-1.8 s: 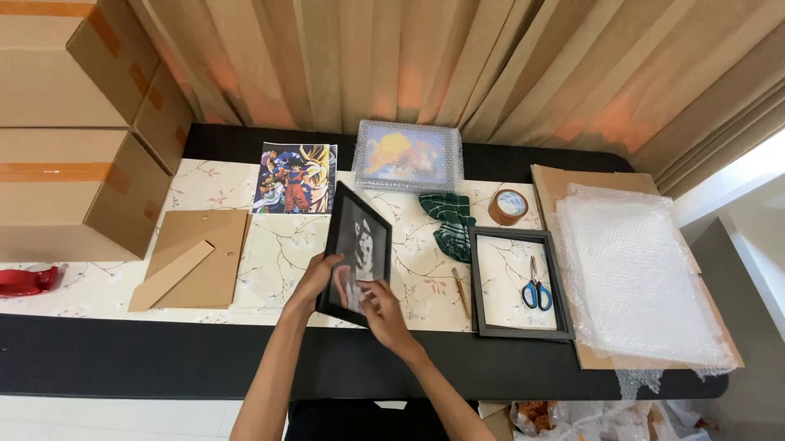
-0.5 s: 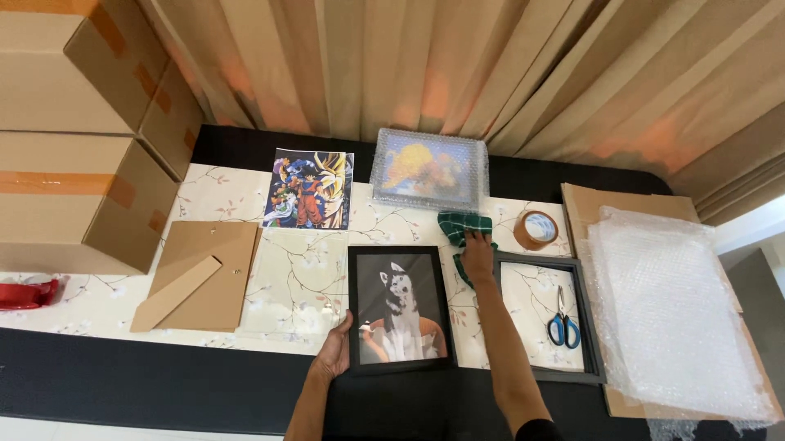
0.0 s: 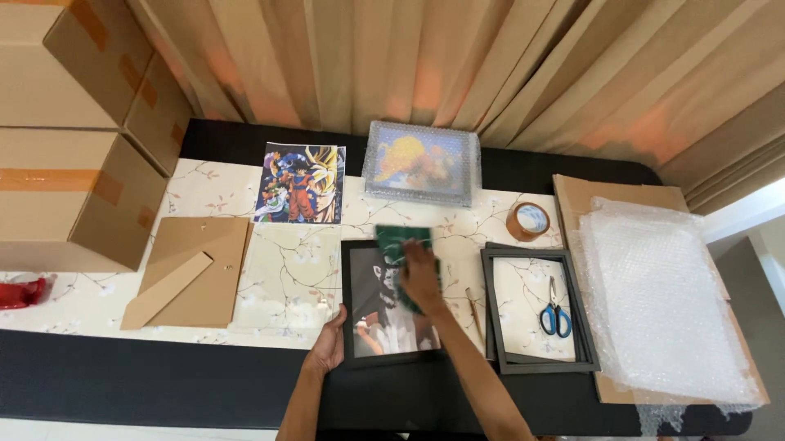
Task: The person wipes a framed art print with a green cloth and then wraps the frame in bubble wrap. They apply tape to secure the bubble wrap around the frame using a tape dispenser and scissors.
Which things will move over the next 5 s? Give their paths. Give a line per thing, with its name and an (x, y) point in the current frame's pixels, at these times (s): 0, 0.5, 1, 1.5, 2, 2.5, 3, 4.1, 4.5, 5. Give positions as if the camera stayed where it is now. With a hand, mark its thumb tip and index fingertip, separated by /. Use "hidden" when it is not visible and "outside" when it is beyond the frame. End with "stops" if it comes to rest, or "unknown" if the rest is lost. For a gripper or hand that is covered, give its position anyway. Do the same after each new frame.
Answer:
green checked cloth: (405, 257) (418, 260) (369, 261) (362, 251) (346, 275) (357, 336) (350, 319) (424, 343) (424, 336) (422, 266)
right hand: (406, 264)/(406, 242) (413, 265)/(419, 245) (377, 263)/(370, 241) (356, 260)/(354, 241) (350, 278)/(344, 257) (358, 351)/(350, 323) (353, 330)/(348, 303) (418, 360)/(416, 331) (420, 343)/(427, 317) (421, 266)/(430, 246)

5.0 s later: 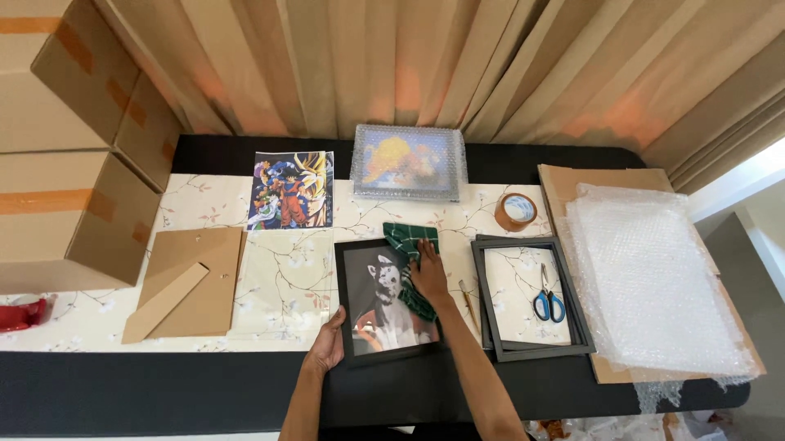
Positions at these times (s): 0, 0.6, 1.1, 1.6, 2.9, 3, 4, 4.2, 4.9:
black framed husky print: (389, 298) (391, 296) (393, 288) (395, 290) (396, 289) (396, 289) (395, 289) (395, 282) (400, 277)
green checked cloth: (413, 261) (423, 309) (371, 296) (385, 285) (432, 359) (442, 338) (476, 241) stops
left hand: (342, 307)/(348, 304) (342, 307)/(347, 305) (342, 290)/(360, 292) (342, 288)/(358, 288) (346, 290)/(361, 290) (347, 289)/(360, 288) (349, 279)/(353, 282) stops
right hand: (413, 262)/(421, 242) (421, 310)/(428, 285) (376, 305)/(369, 279) (384, 293)/(382, 266) (423, 341)/(421, 345) (439, 316)/(430, 320) (437, 290)/(443, 278) (438, 304)/(444, 290) (440, 309)/(449, 292)

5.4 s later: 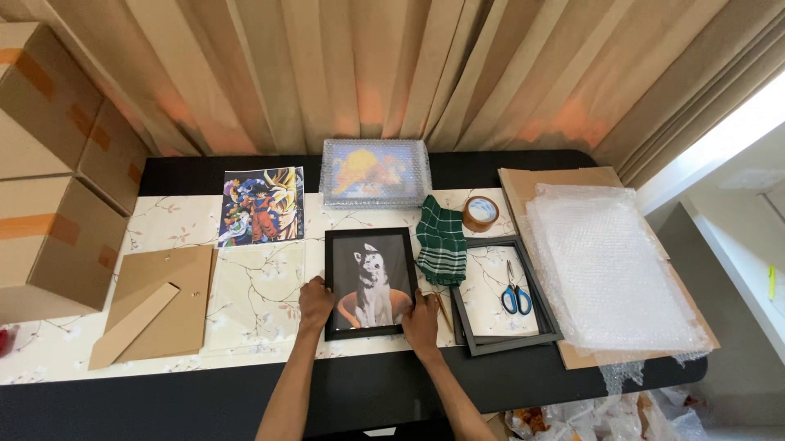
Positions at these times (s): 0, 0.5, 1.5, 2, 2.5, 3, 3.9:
left hand: (325, 290)/(323, 286) (329, 290)/(325, 282) (330, 269)/(329, 274) (325, 277)/(323, 273) (326, 284)/(322, 284) (330, 301)/(328, 286) (405, 297)/(414, 292)
right hand: (411, 309)/(417, 293) (411, 311)/(419, 292) (413, 309)/(418, 291) (414, 310)/(417, 291) (413, 311)/(417, 290) (414, 319)/(418, 300) (561, 301)/(571, 294)

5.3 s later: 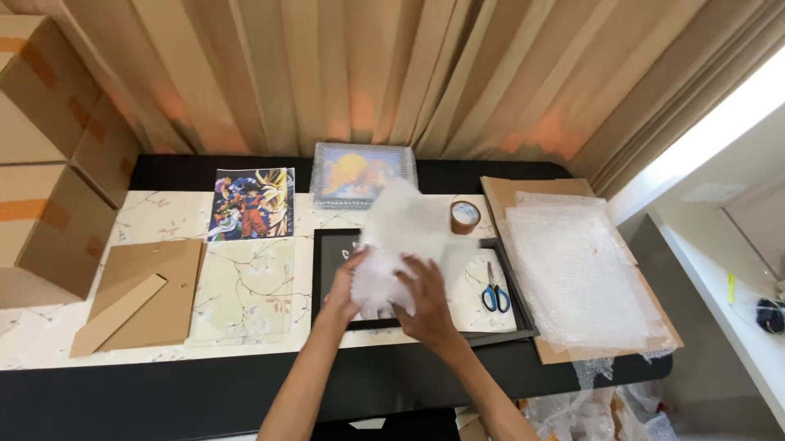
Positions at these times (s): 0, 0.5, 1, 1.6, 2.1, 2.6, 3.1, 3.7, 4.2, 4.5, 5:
black framed husky print: (341, 272) (341, 272) (341, 272) (341, 272) (341, 272) (341, 272) (341, 272) (356, 276) stops
bubble wrap sheet: (405, 245) (365, 266) (372, 275) (382, 277) (375, 273) (367, 290) (367, 299) (374, 321) stops
left hand: (367, 250)/(377, 251) (322, 289)/(309, 270) (367, 256)/(366, 252) (376, 259)/(374, 252) (313, 250)/(318, 245) (203, 277)/(203, 277) (192, 284)/(184, 278) (314, 240)/(317, 230) (319, 232)/(312, 225) (318, 232)/(311, 235) (317, 227)/(315, 233)
right hand: (393, 297)/(394, 275) (402, 265)/(409, 255) (368, 262)/(363, 259) (375, 267)/(383, 259) (435, 245)/(434, 247) (517, 274)/(517, 278) (525, 275)/(529, 272) (395, 237)/(390, 229) (395, 240)/(397, 239) (394, 242)/(398, 242) (393, 237)/(391, 240)

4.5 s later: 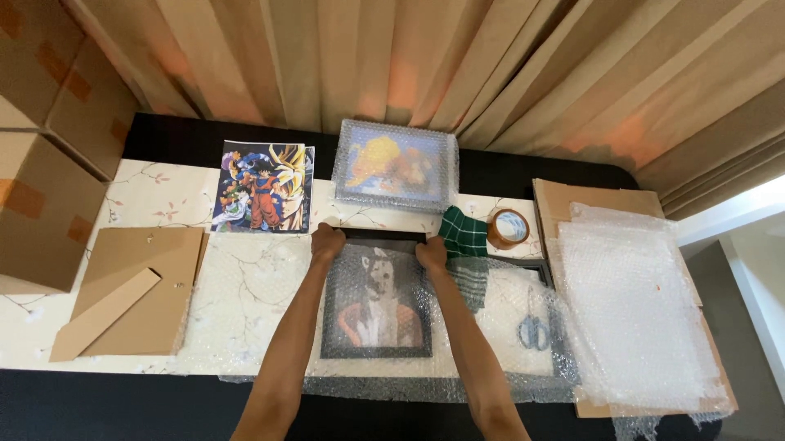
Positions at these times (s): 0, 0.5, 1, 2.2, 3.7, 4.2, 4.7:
black framed husky print: (377, 294) (377, 291) (382, 282) (421, 156) (392, 307) (387, 317) (371, 328)
left hand: (339, 232)/(329, 232) (338, 227)/(334, 231) (341, 220)/(340, 229) (353, 86)/(357, 98) (317, 290)/(332, 291) (329, 302)/(329, 296) (317, 319)/(320, 315)
right hand: (423, 248)/(427, 246) (422, 243)/(420, 245) (425, 231)/(430, 230) (488, 140)/(476, 151) (480, 278)/(434, 291) (449, 316)/(444, 316) (430, 317)/(419, 329)

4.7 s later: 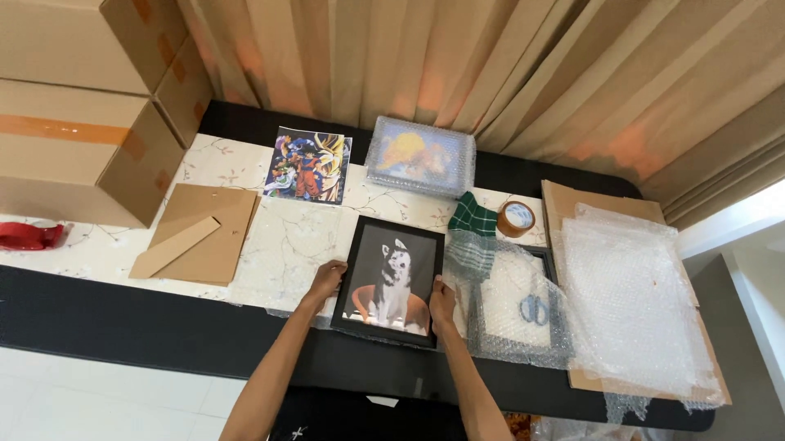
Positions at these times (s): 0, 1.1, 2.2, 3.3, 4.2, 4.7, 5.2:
bubble wrap sheet: (411, 289) (411, 289) (404, 286) (413, 280) (447, 291) stops
left hand: (346, 264)/(347, 265) (299, 263)/(298, 248) (268, 252)/(262, 241) (279, 227)/(273, 219) (412, 261)/(416, 253) (367, 289)/(371, 273) (354, 271)/(355, 259)
right hand: (440, 282)/(429, 294) (431, 277)/(423, 287) (427, 273)/(424, 285) (428, 281)/(434, 281) (428, 308)/(435, 298) (441, 302)/(449, 294) (440, 300)/(440, 296)

